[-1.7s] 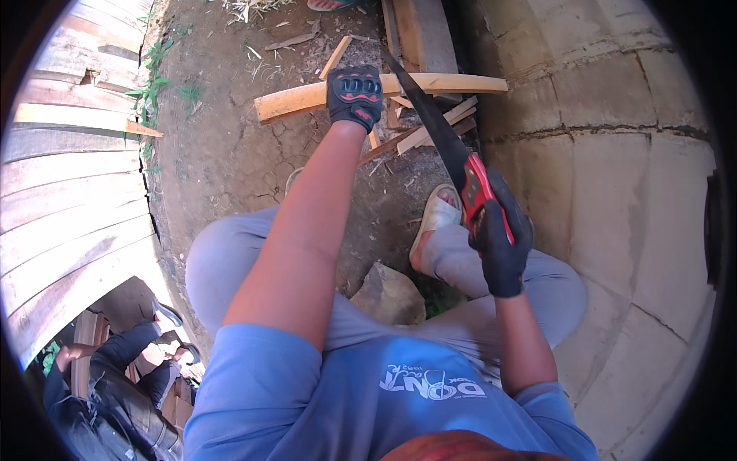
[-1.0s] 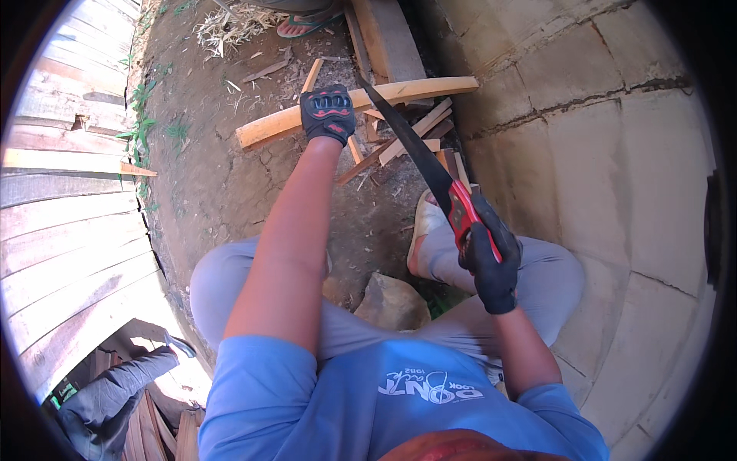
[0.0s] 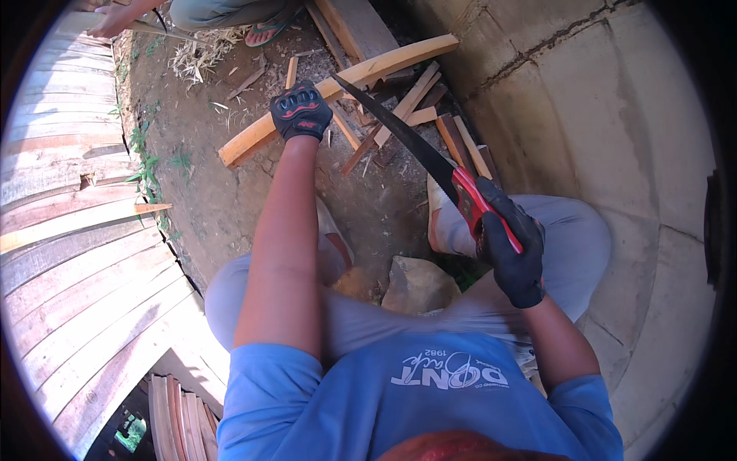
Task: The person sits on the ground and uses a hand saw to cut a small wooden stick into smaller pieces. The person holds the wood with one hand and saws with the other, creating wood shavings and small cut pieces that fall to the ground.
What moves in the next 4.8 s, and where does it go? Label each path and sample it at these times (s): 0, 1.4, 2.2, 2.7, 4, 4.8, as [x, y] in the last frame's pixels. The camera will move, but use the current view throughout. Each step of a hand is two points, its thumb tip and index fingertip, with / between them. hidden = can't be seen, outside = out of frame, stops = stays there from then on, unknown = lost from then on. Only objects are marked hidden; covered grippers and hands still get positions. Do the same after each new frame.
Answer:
hand saw with red handle: [435, 164] [329, 51] [354, 80] [340, 72] [383, 111] [405, 99]
right hand: [483, 214]/[480, 187] [366, 87]/[361, 59] [393, 99]/[387, 79] [378, 77]/[370, 64] [431, 141]/[425, 119] [463, 107]/[446, 102]

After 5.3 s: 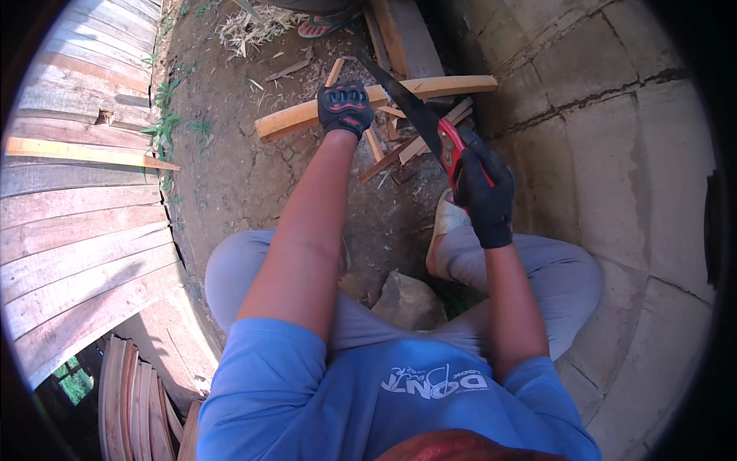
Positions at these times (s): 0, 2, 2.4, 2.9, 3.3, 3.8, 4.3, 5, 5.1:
hand saw with red handle: [427, 121] [424, 129] [412, 112] [412, 109] [431, 131] [391, 82] [425, 129] [449, 167] [452, 163]
right hand: [468, 155]/[465, 137] [461, 175]/[458, 152] [449, 143]/[446, 125] [439, 144]/[438, 124] [469, 170]/[467, 146] [421, 112]/[421, 95] [462, 165]/[461, 142] [492, 232]/[494, 204] [500, 231]/[504, 203]

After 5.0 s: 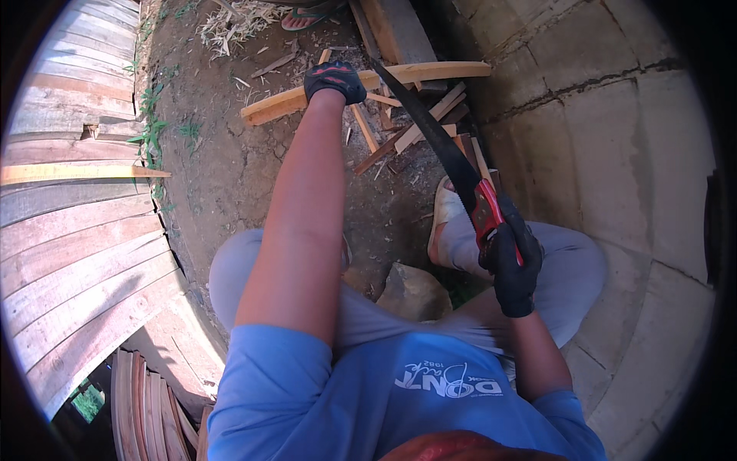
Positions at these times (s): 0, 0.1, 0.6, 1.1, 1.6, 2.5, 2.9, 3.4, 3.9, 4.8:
hand saw with red handle: [454, 159] [456, 154] [456, 158] [401, 85] [379, 53] [403, 82] [415, 90] [407, 79] [428, 93] [412, 109]
right hand: [500, 225]/[501, 196] [508, 224]/[511, 195] [511, 223]/[509, 194] [437, 119]/[434, 98] [411, 77]/[409, 63] [448, 109]/[442, 97] [468, 103]/[451, 93] [434, 95]/[431, 80] [465, 127]/[463, 107] [446, 152]/[443, 126]

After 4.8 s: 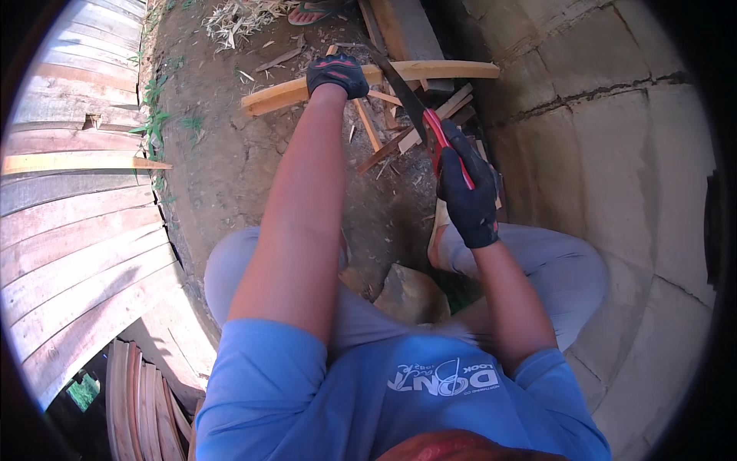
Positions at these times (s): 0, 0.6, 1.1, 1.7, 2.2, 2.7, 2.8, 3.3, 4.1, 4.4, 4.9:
hand saw with red handle: [415, 108] [387, 61] [467, 161] [383, 56] [464, 147] [387, 61] [392, 66] [417, 113] [448, 143] [431, 114] [410, 84]
left hand: [357, 83]/[346, 70] [359, 83]/[350, 75] [351, 82]/[343, 79] [356, 85]/[352, 83] [361, 81]/[357, 81] [362, 81]/[359, 81] [360, 79]/[357, 79] [349, 82]/[345, 78] stops
right hand: [448, 154]/[446, 127] [420, 87]/[419, 71] [509, 206]/[506, 182] [411, 67]/[410, 58] [529, 197]/[520, 173] [433, 72]/[428, 62] [435, 90]/[433, 77] [443, 166]/[442, 141] [478, 194]/[479, 167] [470, 158]/[467, 134] [463, 95]/[448, 86]

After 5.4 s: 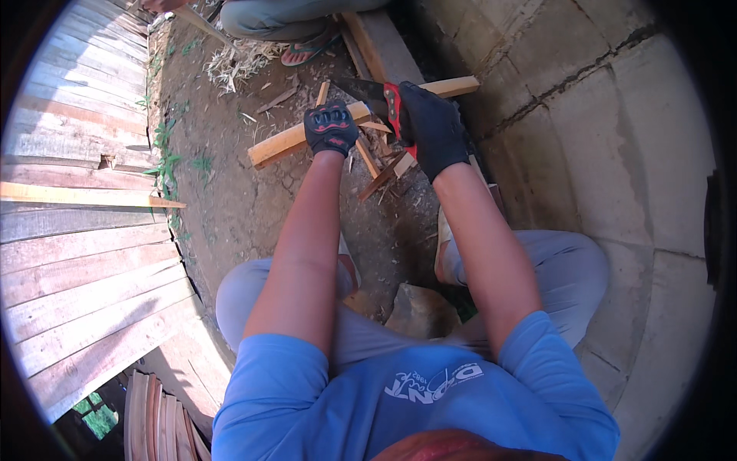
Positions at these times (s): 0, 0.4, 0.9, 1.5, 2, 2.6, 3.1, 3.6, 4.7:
hand saw with red handle: [378, 99] [385, 124] [388, 119] [427, 168] [360, 89] [423, 161] [369, 103] [438, 105] [485, 81]
left hand: [340, 116]/[336, 114] [343, 117]/[335, 113] [341, 117]/[333, 112] [337, 115]/[328, 104] [343, 116]/[332, 104] [341, 117]/[331, 107] [340, 117]/[333, 110] [337, 122]/[333, 119] [307, 149]/[287, 123]
right hand: [398, 110]/[396, 102] [413, 157]/[415, 137] [425, 139]/[420, 125] [470, 205]/[467, 180] [387, 107]/[387, 94] [469, 204]/[465, 179] [401, 127]/[399, 113] [493, 100]/[473, 95] [513, 116]/[510, 88]

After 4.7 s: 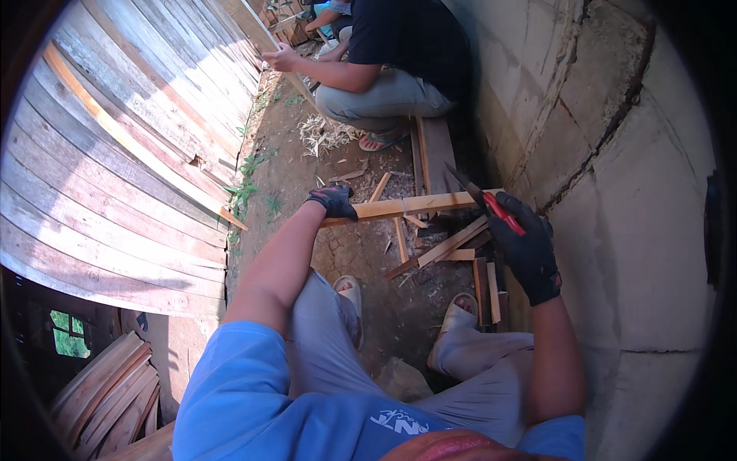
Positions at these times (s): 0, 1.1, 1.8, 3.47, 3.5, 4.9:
hand saw with red handle: [478, 194] [477, 196] [448, 215] [455, 217] [454, 217] [431, 218]
long curved wooden stick: [397, 206] [400, 191] [413, 196] [414, 205] [413, 205] [411, 211]
left hand: [355, 222]/[349, 197] [357, 198]/[361, 185] [359, 215]/[356, 197] [359, 228]/[350, 220] [358, 228]/[349, 219] [362, 231]/[357, 219]
right hand: [494, 223]/[501, 200] [489, 220]/[494, 198] [444, 240]/[450, 217] [452, 235]/[460, 213] [452, 234]/[460, 213] [441, 242]/[445, 221]

